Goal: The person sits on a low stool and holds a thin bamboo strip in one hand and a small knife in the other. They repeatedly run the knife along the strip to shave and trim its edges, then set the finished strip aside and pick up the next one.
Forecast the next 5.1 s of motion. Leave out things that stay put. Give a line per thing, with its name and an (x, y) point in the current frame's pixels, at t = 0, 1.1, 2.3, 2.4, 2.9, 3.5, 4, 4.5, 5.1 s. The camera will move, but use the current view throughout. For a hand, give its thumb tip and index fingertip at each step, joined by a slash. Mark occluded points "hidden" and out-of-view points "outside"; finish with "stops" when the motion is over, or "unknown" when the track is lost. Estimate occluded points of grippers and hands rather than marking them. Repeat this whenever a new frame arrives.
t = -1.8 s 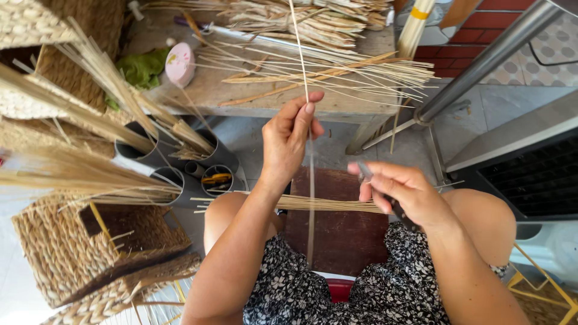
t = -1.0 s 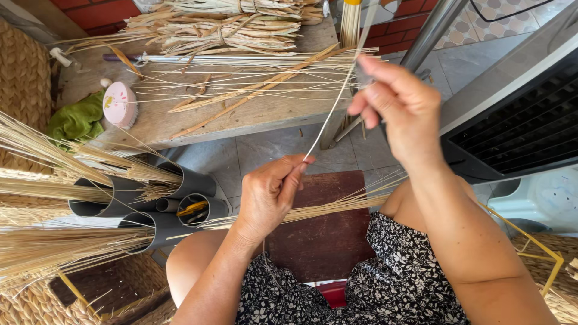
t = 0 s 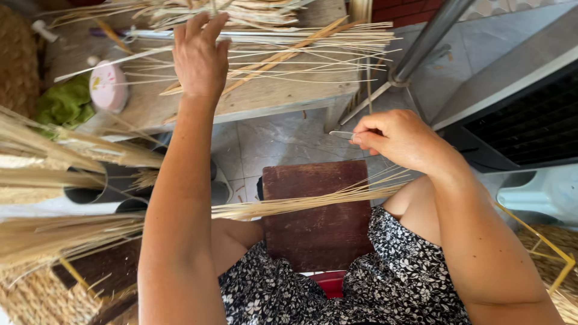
small black-handled knife: (375, 138) (303, 153) (405, 172) (409, 171) (431, 153) (350, 190) (403, 161) (516, 125) (469, 142)
thin bamboo strip: hidden hidden hidden (308, 220) (277, 184) (343, 145) (351, 143) (280, 170) (302, 169)
left hand: (240, 10)/outside (328, 181)/(333, 176) (323, 209)/(320, 211) (321, 206)/(319, 209) (252, 193)/(256, 185) (290, 189)/(294, 186) (284, 192)/(289, 188) (250, 195)/(254, 190) (265, 193)/(270, 190)
right hand: (359, 136)/(357, 137) (350, 131)/(345, 126) (396, 144)/(386, 158) (399, 144)/(389, 156) (431, 131)/(407, 139) (335, 179)/(320, 147) (396, 142)/(378, 119) (539, 91)/(541, 60) (479, 117)/(468, 74)

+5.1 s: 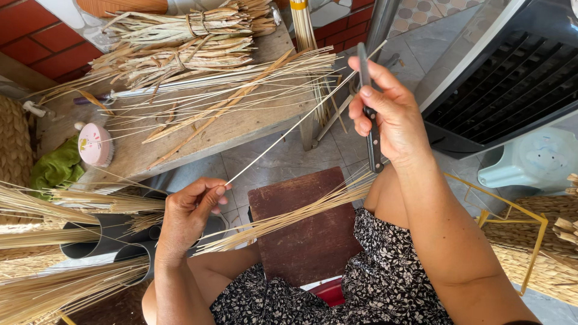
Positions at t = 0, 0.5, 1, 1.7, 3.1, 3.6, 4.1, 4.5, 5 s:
small black-handled knife: (369, 108) (360, 114) (302, 169) (305, 161) (359, 118) (295, 176) (297, 174) (296, 174) (316, 151)
thin bamboo strip: (253, 163) (249, 163) (234, 188) (212, 186) (259, 148) (253, 155) (253, 157) (253, 157) (247, 160)
left hand: (223, 189)/(228, 186) (222, 188)/(226, 182) (255, 159)/(251, 156) (234, 159)/(235, 157) (246, 166)/(248, 158) (251, 164)/(258, 159) (253, 167)/(260, 162) (252, 168)/(260, 163) (246, 167)/(254, 163)
right hand: (365, 86)/(354, 58) (355, 93)/(343, 65) (292, 159)/(275, 134) (297, 149)/(280, 125) (359, 103)/(347, 69) (281, 170)/(266, 129) (291, 162)/(272, 127) (290, 162)/(271, 125) (318, 136)/(309, 97)

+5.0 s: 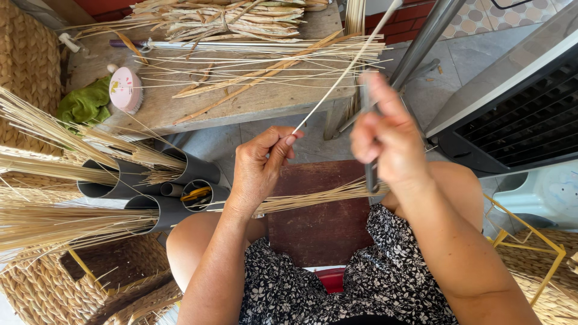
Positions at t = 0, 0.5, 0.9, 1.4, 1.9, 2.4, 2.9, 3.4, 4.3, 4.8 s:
small black-handled knife: (368, 135) (339, 156) (422, 108) (417, 119) (422, 117) (421, 119) (420, 120) (373, 146) (337, 167) (457, 109)
thin bamboo strip: (296, 130) (332, 126) (292, 147) (280, 143) (286, 146) (283, 146) (287, 149) (292, 147) (313, 142) (255, 139)
left hand: (295, 137)/(302, 135) (301, 149)/(309, 139) (278, 157)/(285, 154) (274, 150)/(281, 145) (281, 154)/(287, 150) (277, 154)/(284, 148) (282, 155)/(288, 152) (285, 155)/(292, 151) (299, 155)/(302, 148) (254, 145)/(257, 143)
right hand: (375, 119)/(374, 78) (326, 148)/(317, 119) (422, 91)/(417, 66) (429, 100)/(432, 56) (433, 100)/(445, 53) (434, 101)/(446, 52) (433, 102)/(444, 56) (369, 132)/(370, 90) (327, 155)/(317, 131) (464, 79)/(466, 58)

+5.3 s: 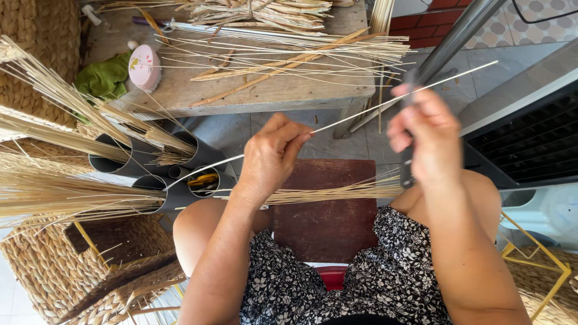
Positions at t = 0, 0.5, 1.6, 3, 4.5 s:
small black-handled knife: (408, 128) (403, 141) (367, 153) (531, 119) (473, 123)
thin bamboo strip: (321, 130) (186, 112) (349, 120) (264, 131) (315, 129)
left hand: (307, 135)/(309, 131) (201, 112)/(199, 112) (319, 139)/(321, 133) (225, 146)/(230, 148) (243, 153)/(246, 153)
right hand: (408, 111)/(400, 95) (404, 125)/(388, 111) (357, 135)/(350, 110) (559, 87)/(571, 66) (468, 103)/(482, 71)

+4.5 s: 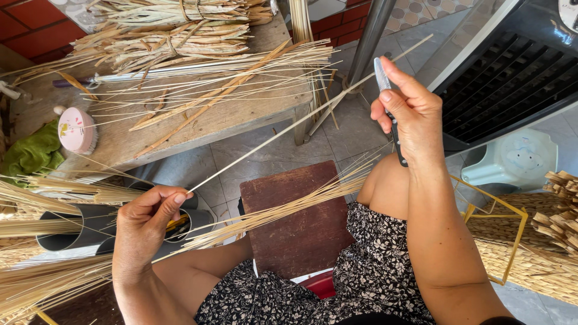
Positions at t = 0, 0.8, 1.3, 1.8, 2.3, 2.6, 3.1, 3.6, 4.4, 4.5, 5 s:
small black-handled knife: (390, 110) (330, 148) (310, 176) (325, 166) (304, 166) (317, 154) (305, 169) (307, 159) (326, 150) (342, 135) (333, 135)
thin bamboo strip: (253, 151) (256, 176) (251, 176) (246, 175) (245, 173) (245, 175) (254, 172) (271, 156) (284, 147) (289, 140) (292, 136)
left hand: (184, 196)/(188, 194) (245, 183)/(249, 160) (278, 159)/(281, 154) (266, 153)/(271, 148) (264, 154)/(264, 145) (265, 157)/(267, 149) (275, 159)/(278, 148) (266, 164)/(271, 164) (266, 169)/(272, 166) (256, 169)/(261, 165) (254, 170)/(261, 174)
right hand: (380, 93)/(383, 61) (324, 135)/(308, 109) (301, 163)/(280, 142) (313, 149)/(300, 112) (290, 163)/(278, 127) (309, 142)/(298, 115) (294, 161)/(280, 133) (295, 153)/(284, 139) (312, 137)/(303, 118) (329, 118)/(319, 102) (325, 124)/(315, 111)

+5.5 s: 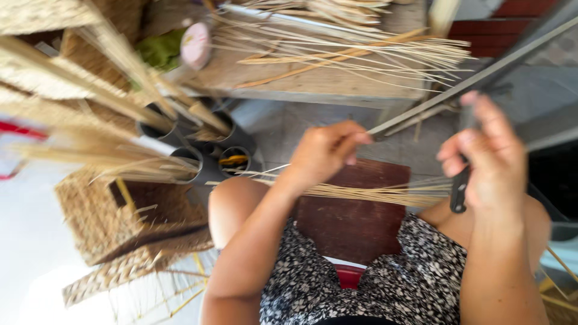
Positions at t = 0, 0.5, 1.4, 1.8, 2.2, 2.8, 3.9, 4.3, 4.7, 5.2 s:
small black-handled knife: (464, 155) (411, 158) (571, 172) (435, 179) (406, 165) (434, 158) (395, 169) (458, 153) (538, 153) (397, 177)
thin bamboo strip: (393, 122) (366, 138) (370, 125) (403, 123) (408, 131) (405, 130) (398, 133) (392, 130) (370, 134) (419, 132)
left hand: (364, 136)/(369, 138) (361, 141)/(366, 138) (328, 138)/(333, 135) (348, 145)/(353, 149) (355, 152)/(354, 144) (333, 152)/(336, 158) (348, 154)/(350, 148) (323, 151)/(325, 150) (300, 148)/(302, 144) (339, 154)/(343, 151)
right hand: (467, 135)/(471, 104) (406, 139)/(403, 122) (571, 131)/(574, 122) (423, 154)/(421, 118) (398, 146)/(389, 127) (430, 139)/(424, 118) (386, 155)/(382, 129) (458, 132)/(456, 108) (558, 128)/(570, 106) (394, 166)/(394, 133)

